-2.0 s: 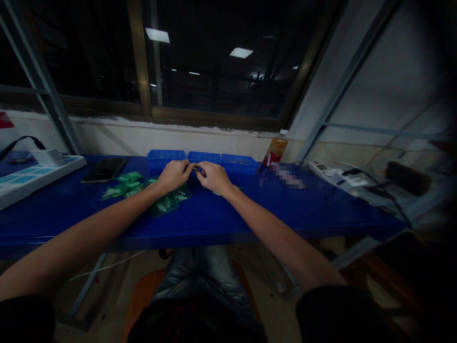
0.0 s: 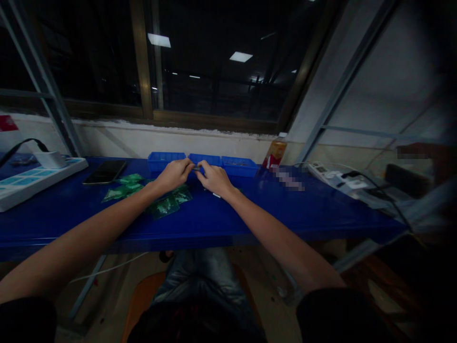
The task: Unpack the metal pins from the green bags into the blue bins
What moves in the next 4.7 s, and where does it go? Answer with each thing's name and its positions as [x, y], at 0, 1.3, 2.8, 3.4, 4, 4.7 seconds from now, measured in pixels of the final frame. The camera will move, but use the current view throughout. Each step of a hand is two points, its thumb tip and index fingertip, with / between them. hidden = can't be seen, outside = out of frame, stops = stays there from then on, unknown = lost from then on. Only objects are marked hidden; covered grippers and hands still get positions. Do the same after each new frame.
left hand: [194, 166]/[192, 170] [196, 169]/[197, 166] [194, 165]/[192, 170] [193, 164]/[191, 170] [196, 168]/[197, 165] [198, 170]/[200, 164]
right hand: [197, 172]/[198, 168] [200, 167]/[198, 168] [199, 167]/[198, 166] [196, 171]/[197, 165] [200, 166]/[198, 168] [202, 164]/[200, 170]

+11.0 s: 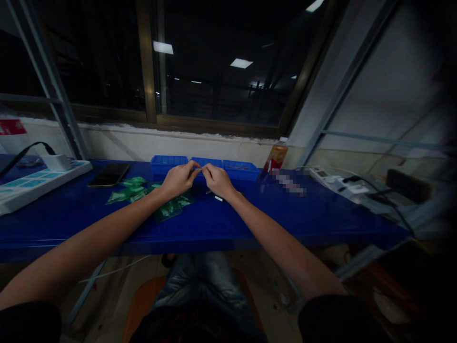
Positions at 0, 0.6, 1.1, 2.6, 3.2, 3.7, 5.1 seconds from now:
small metal pin: [200, 169] [201, 170] [199, 170] [211, 186] [214, 183] [214, 183] hidden
small metal pin: hidden hidden hidden hidden hidden [197, 183] [194, 171]
left hand: [199, 171]/[199, 169] [201, 172]/[200, 168] [196, 168]/[194, 175] [200, 189]/[212, 189] [201, 187]/[201, 189] [199, 186]/[201, 182] [194, 171]/[191, 172]
right hand: [203, 169]/[202, 173] [204, 168]/[203, 175] [200, 173]/[199, 170] [221, 166]/[222, 166] [239, 164]/[239, 164] [239, 165]/[240, 165] [197, 180]/[197, 172]

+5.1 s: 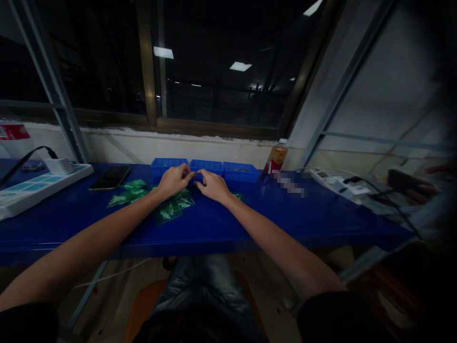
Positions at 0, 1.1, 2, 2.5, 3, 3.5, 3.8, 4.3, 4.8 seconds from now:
left hand: [194, 174]/[191, 174] [199, 175]/[201, 169] [199, 175]/[198, 177] [198, 175]/[198, 174] [199, 176]/[198, 174] [197, 174]/[196, 177] [200, 175]/[199, 172] [198, 172]/[196, 176] [201, 176]/[201, 172]
right hand: [197, 182]/[197, 175] [202, 173]/[201, 178] stops

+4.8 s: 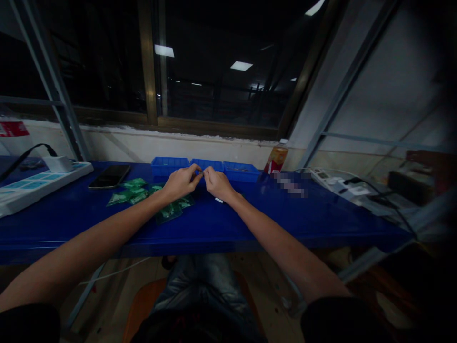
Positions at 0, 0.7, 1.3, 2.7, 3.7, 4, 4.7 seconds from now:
left hand: [201, 175]/[202, 171] [199, 171]/[195, 178] [200, 174]/[198, 174] [198, 171]/[196, 176] [198, 170]/[194, 175] [200, 172]/[196, 179] [201, 175]/[198, 181]

